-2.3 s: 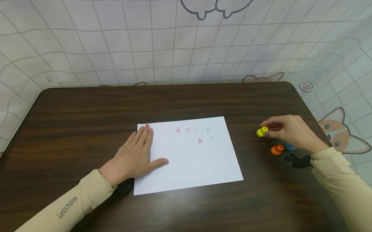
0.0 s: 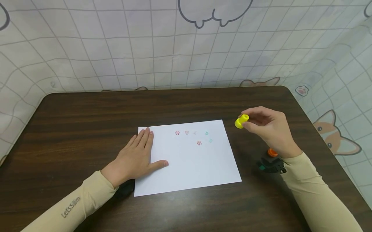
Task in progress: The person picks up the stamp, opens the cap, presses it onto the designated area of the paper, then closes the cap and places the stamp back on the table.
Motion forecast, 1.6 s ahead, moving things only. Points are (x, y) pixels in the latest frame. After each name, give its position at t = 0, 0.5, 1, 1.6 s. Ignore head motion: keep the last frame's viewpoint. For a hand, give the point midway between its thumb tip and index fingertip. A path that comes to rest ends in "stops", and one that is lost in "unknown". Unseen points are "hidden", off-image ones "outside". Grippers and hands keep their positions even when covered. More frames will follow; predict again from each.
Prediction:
yellow stamp: (242, 121) (236, 111) (228, 103) hidden
yellow stamp cap: (239, 124) (232, 115) (224, 107) hidden
right hand: (240, 120) (234, 110) (228, 103) unknown

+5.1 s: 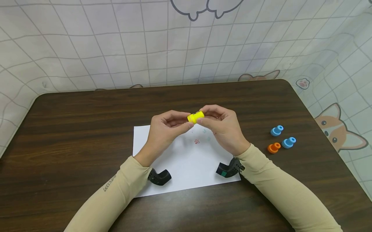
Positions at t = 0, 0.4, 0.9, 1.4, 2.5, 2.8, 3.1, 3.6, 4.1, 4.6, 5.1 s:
yellow stamp: (197, 117) (197, 116) (197, 117) (196, 117) (195, 116) (193, 119) (191, 122) (189, 127) (188, 132) (188, 135) (187, 137)
yellow stamp cap: (191, 119) (191, 119) (191, 119) (190, 119) (176, 111) (166, 114) (161, 120) (156, 125) (155, 128) stops
left hand: (191, 120) (191, 120) (190, 120) (190, 120) (176, 110) (166, 113) (161, 118) (157, 124) (155, 126) stops
right hand: (198, 117) (198, 117) (198, 117) (198, 117) (197, 116) (193, 119) (191, 122) (189, 127) (187, 131) (188, 134) (187, 137)

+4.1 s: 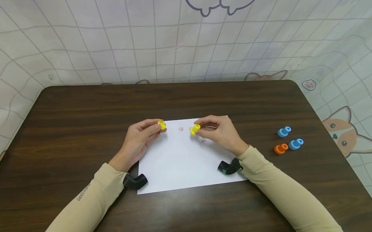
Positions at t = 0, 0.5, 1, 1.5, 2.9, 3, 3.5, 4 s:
yellow stamp: (195, 130) (195, 133) (194, 135) (194, 137) stops
right hand: (195, 129) (195, 132) (194, 135) (193, 136) stops

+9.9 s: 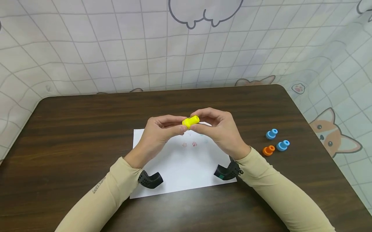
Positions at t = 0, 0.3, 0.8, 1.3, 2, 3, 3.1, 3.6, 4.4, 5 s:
yellow stamp: (192, 121) (191, 125) (200, 130) (225, 128) (243, 138) (253, 149) stops
yellow stamp cap: (186, 124) (186, 128) (195, 132) (220, 130) (240, 140) (251, 151) stops
left hand: (186, 125) (186, 129) (180, 136) (159, 134) (155, 151) (154, 156) (154, 156) unknown
right hand: (191, 122) (191, 126) (199, 129) (223, 128) (240, 138) (250, 149) (250, 149) (251, 147) (275, 117) (271, 125)

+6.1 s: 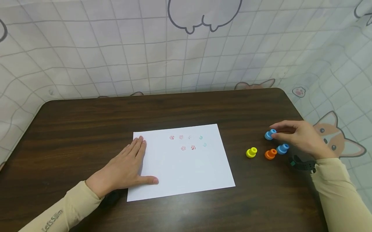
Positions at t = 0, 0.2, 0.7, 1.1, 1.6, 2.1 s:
light blue stamp: (270, 135) (270, 133) (264, 128) (252, 125) (230, 130) hidden
right hand: (267, 131) (267, 130) (264, 126) (254, 123) (233, 127) unknown

